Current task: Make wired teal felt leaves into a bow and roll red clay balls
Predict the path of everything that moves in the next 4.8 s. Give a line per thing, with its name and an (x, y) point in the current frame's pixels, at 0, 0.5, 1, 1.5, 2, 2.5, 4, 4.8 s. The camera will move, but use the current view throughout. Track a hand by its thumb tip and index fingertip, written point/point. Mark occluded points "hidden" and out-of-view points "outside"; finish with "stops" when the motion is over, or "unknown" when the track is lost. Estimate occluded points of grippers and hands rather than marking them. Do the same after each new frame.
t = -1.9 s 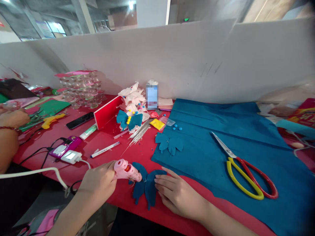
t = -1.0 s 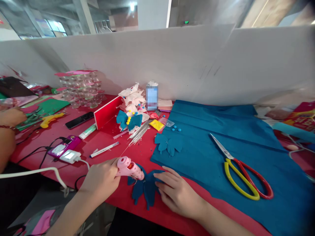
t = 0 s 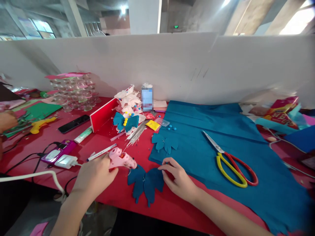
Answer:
pink hot glue gun: (121, 159) (86, 144) (90, 135) (94, 133) stops
teal felt leaf bow: (145, 182) (145, 180) (164, 169) (197, 128) stops
left hand: (114, 168)/(111, 169) (94, 146)/(88, 153) (95, 137)/(90, 138) (97, 142)/(92, 141) (143, 128)/(147, 127) (148, 133)/(153, 133) (144, 132)/(149, 133) (145, 133)/(149, 133)
right hand: (163, 172)/(157, 171) (154, 185)/(155, 172) (173, 159)/(172, 158) (212, 124)/(213, 125) (175, 129)/(172, 127) (177, 125)/(175, 124) (157, 133)/(154, 133) (186, 114)/(183, 114)

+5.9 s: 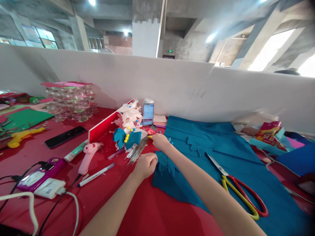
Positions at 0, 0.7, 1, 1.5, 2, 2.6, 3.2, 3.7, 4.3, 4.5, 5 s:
bag of yellow clay: (150, 137) (177, 176) (187, 179) (186, 180) (185, 178) (179, 182) (178, 177) (172, 158) (158, 128) (159, 126) (176, 175)
left hand: (155, 158)/(156, 165) (179, 175)/(178, 183) (185, 195)/(184, 194) (176, 189)/(177, 192) (174, 179)/(184, 178) (176, 180)/(175, 185) (176, 166)/(169, 175) (159, 158)/(162, 171) (168, 161)/(166, 176) (166, 158)/(167, 169) (173, 165)/(171, 166)
right hand: (150, 140)/(150, 137) (180, 176)/(176, 186) (193, 177)/(184, 183) (190, 176)/(181, 184) (184, 183)/(176, 180) (175, 194)/(171, 196) (180, 185)/(178, 194) (180, 159)/(183, 171) (160, 127)/(161, 127) (162, 127)/(162, 127) (181, 178)/(180, 186)

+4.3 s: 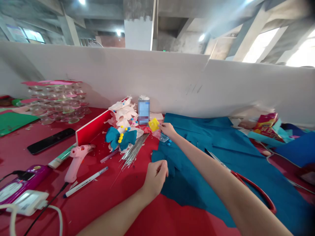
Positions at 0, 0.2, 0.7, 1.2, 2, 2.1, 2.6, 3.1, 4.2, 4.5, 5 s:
bag of yellow clay: (154, 125) (155, 124) (176, 175) (177, 182) (182, 195) (181, 197) (168, 130) (162, 129) stops
bag of red clay: (147, 130) (147, 130) (147, 130) (147, 130) (147, 130) (147, 130) (147, 130) (144, 128) (179, 194) (178, 195) (178, 193)
left hand: (166, 160)/(165, 176) (164, 157)/(166, 169) (172, 164)/(170, 165) (183, 177)/(177, 182) (184, 177)/(177, 184) (182, 174)/(171, 187) (178, 169)/(178, 183) (172, 165)/(168, 173) (186, 182)/(188, 180) (184, 181)/(188, 180) (186, 185)/(188, 178)
right hand: (157, 125)/(157, 124) (159, 124)/(159, 124) (181, 179)/(181, 187) (183, 191)/(182, 200) (182, 194)/(184, 205) (180, 199)/(178, 205) (169, 131)/(168, 134) (140, 131)/(140, 127) (177, 196)/(170, 195) (179, 205)/(166, 189) (178, 196)/(172, 201)

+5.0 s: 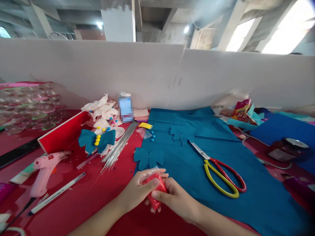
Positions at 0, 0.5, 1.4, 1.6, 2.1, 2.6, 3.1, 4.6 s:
bag of red clay: (155, 189) (155, 184) (158, 181) (159, 182) (159, 182) (158, 183) (159, 182) (160, 174)
left hand: (161, 180)/(166, 173) (164, 183)/(168, 176) (151, 168)/(151, 176) (152, 169)/(153, 176) (152, 171)/(154, 175) (152, 171)/(153, 176) (152, 172)/(152, 177) (161, 189)/(165, 195)
right hand: (150, 194)/(147, 199) (148, 194)/(148, 193) (155, 189)/(154, 186) (156, 190)/(153, 185) (156, 190)/(154, 187) (155, 192)/(153, 187) (155, 191)/(154, 188) (157, 184)/(165, 189)

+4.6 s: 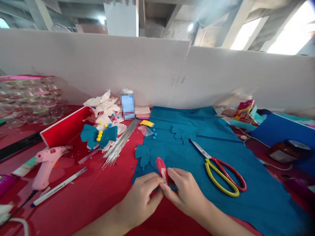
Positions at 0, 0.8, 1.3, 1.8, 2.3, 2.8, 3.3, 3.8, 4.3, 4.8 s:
bag of red clay: (162, 170) (165, 170) (164, 170) (158, 165) (158, 167) (158, 178) (156, 175) (155, 176) (155, 178) (155, 186)
left hand: (163, 185)/(167, 192) (161, 184)/(161, 194) (160, 188)/(165, 197) (160, 185)/(162, 194) (161, 184)/(155, 195) (169, 196)/(163, 163) (159, 178)/(160, 166) (155, 176)/(157, 177) (154, 180)/(155, 182) (151, 190)/(157, 181)
right hand: (159, 180)/(167, 185) (163, 185)/(162, 195) (165, 186)/(162, 193) (163, 180)/(167, 192) (164, 180)/(169, 193) (164, 173)/(170, 184) (164, 173)/(162, 174) (160, 181)/(155, 174) (157, 183)/(155, 177) (151, 193)/(146, 187)

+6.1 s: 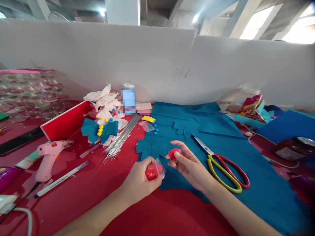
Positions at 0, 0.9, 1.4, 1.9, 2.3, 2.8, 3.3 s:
bag of red clay: (154, 171) (153, 172) (149, 166) (156, 168) (156, 172) (153, 177) (152, 186)
lump of red clay: (174, 153) (166, 166) (174, 164) (176, 168) (178, 167) (175, 171) (173, 175)
left hand: (164, 175)/(159, 173) (160, 175)/(158, 172) (160, 169)/(157, 165) (162, 169)/(163, 168) (161, 165)/(160, 170) (161, 164)/(161, 170) (163, 173)/(165, 179)
right hand: (175, 151)/(172, 147) (165, 179)/(154, 178) (166, 164)/(161, 165) (161, 165)/(164, 173) (165, 168)/(166, 174) (161, 172)/(162, 177) (160, 177)/(162, 182)

